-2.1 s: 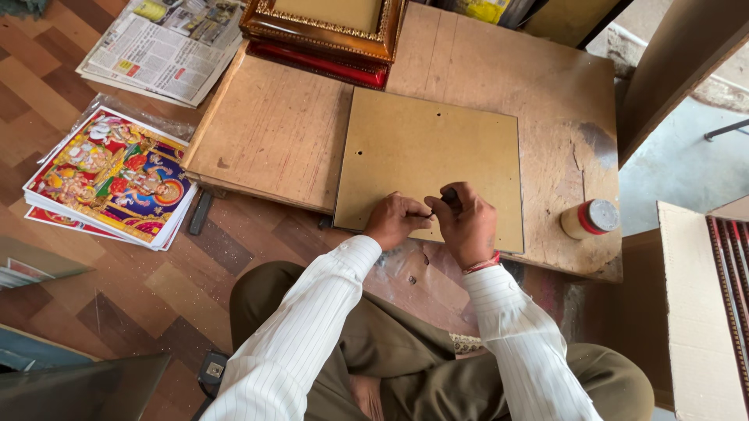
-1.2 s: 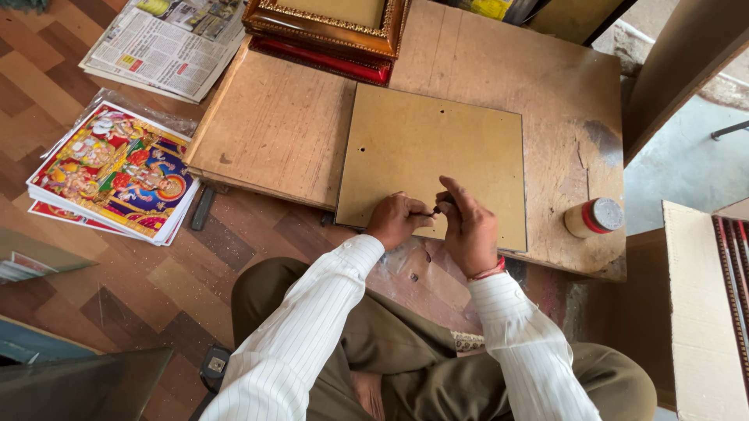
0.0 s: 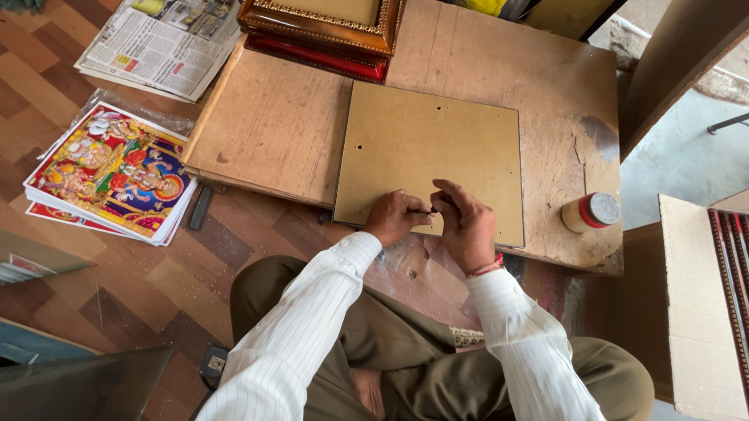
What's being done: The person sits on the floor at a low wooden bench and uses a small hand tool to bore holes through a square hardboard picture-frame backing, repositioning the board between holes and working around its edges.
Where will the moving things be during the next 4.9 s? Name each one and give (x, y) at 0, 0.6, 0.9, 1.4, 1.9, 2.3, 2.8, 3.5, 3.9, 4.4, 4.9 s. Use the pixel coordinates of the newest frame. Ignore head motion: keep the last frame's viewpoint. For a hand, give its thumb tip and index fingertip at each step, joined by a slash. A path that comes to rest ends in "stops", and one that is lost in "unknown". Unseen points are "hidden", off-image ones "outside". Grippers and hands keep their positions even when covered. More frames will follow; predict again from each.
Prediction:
small black-handled screwdriver: (439, 203) (438, 203) (445, 202) (485, 225) (468, 253) (457, 270) (446, 288) stops
left hand: (432, 222)/(431, 213) (431, 219)/(430, 213) (432, 220)/(430, 212) (420, 221)/(423, 206) (416, 217)/(416, 213) (421, 213)/(424, 203) (493, 225)/(493, 219) (495, 220)/(493, 218) (498, 218)/(498, 216) (500, 222)/(502, 222) (502, 226)/(508, 222)
right hand: (441, 202)/(437, 182) (440, 200)/(437, 181) (441, 199)/(444, 195) (494, 232)/(497, 225) (407, 270)/(415, 265) (404, 258)/(404, 252) (508, 248)/(503, 241) (521, 225)/(521, 220) (521, 221)/(522, 218) (524, 221)/(524, 218) (527, 223)/(527, 218)

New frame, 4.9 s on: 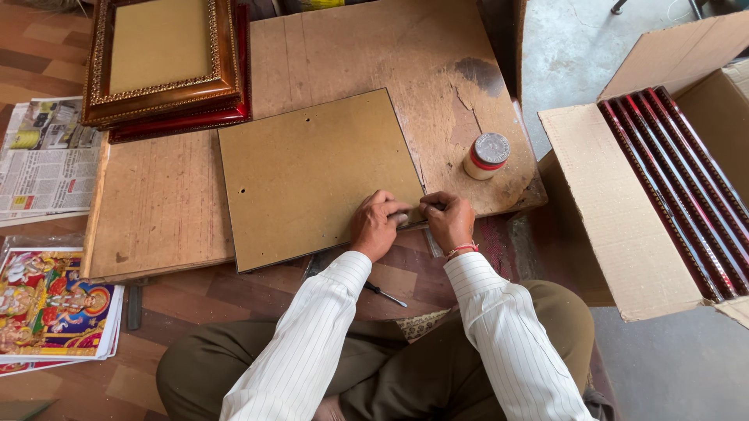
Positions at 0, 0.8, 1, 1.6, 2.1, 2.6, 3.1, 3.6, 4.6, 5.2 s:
small black-handled screwdriver: (383, 292) (383, 292) (383, 292) (383, 292) (383, 292) (383, 292) (383, 292) (383, 292) (432, 216) (414, 192)
left hand: (403, 217)/(406, 212) (398, 213)/(398, 209) (398, 212)/(399, 209) (396, 214)/(400, 211) (399, 212)/(397, 209) (400, 211)/(399, 208) (399, 210)/(398, 208) (400, 209)/(397, 207) (402, 208)/(398, 206) (411, 206)/(413, 199)
right hand: (425, 204)/(425, 199) (417, 217)/(413, 210) (416, 216)/(414, 210) (414, 212)/(413, 209) (414, 209)/(414, 206) (411, 208)/(417, 206) (411, 209)/(415, 207) (417, 206)/(420, 203) (432, 226)/(435, 186) (420, 195)/(419, 157)

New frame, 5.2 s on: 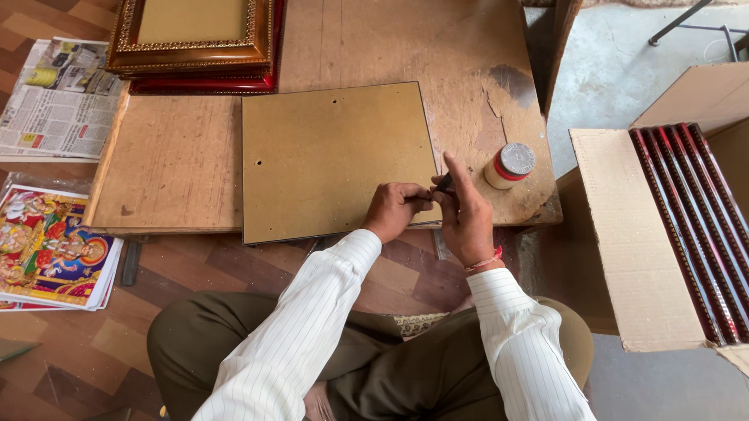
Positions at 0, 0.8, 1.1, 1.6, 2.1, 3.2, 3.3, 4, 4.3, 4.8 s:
right hand: (442, 194)/(449, 155) (435, 195)/(443, 163) (439, 191)/(442, 164) (431, 190)/(447, 178) (427, 190)/(440, 178) (427, 192)/(434, 181) (424, 189)/(437, 182) (433, 192)/(435, 177) (429, 188)/(443, 184) (438, 188)/(440, 177)

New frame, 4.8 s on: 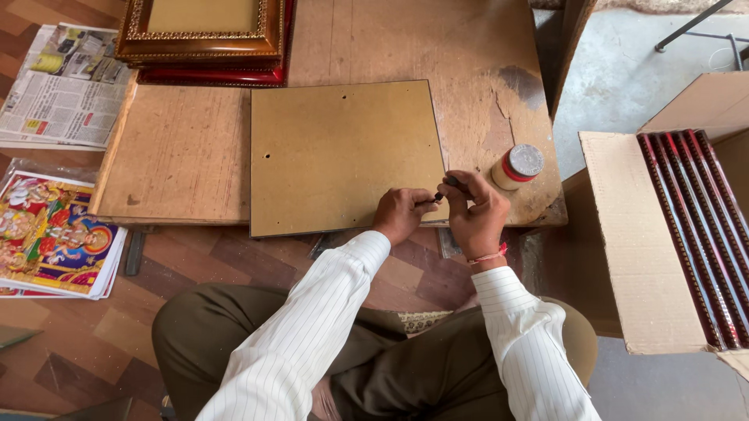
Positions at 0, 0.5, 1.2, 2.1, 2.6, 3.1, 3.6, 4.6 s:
small black-handled screwdriver: (444, 192) (443, 197) (448, 199) (375, 288) (368, 288) (360, 289) stops
left hand: (436, 206)/(434, 201) (436, 206)/(433, 202) (433, 208)/(435, 199) (276, 212)/(253, 204) (313, 215)/(310, 212) (318, 223)/(314, 215) (312, 211)/(311, 211) (311, 208)/(311, 211)
right hand: (449, 185)/(451, 175) (448, 186)/(447, 172) (452, 187)/(461, 181) (391, 285)/(393, 280) (350, 262)/(348, 257) (338, 254)/(342, 250) (352, 248)/(349, 244) (329, 216)/(325, 207)

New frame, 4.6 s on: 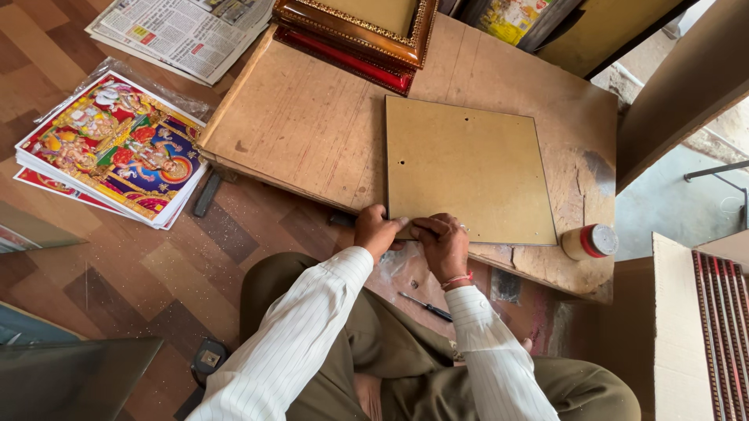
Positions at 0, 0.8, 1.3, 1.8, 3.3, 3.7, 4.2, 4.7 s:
small black-handled screwdriver: (428, 308) (428, 308) (428, 308) (428, 308) (478, 237) (438, 223) (439, 213) (438, 215)
right hand: (418, 230)/(418, 221) (419, 230)/(422, 225) (420, 226)/(421, 223) (416, 224)/(421, 221) (479, 239)/(489, 223) (437, 222)/(457, 194) (442, 213)/(462, 180) (438, 212)/(455, 188)

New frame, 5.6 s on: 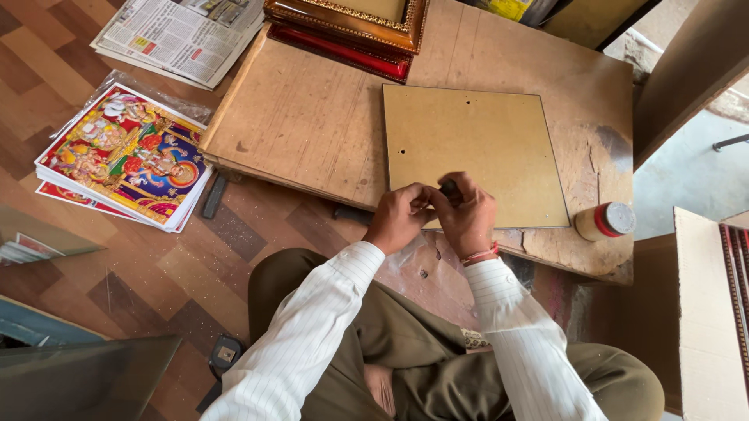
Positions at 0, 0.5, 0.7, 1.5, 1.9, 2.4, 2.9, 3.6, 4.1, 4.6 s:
right hand: (435, 191)/(443, 182) (440, 193)/(441, 163) (441, 193)/(442, 162) (442, 188)/(447, 174) (449, 191)/(448, 168) (434, 191)/(449, 188) (438, 190)/(446, 177) (438, 193)/(443, 187) (446, 194)/(443, 182) (441, 195)/(441, 175)

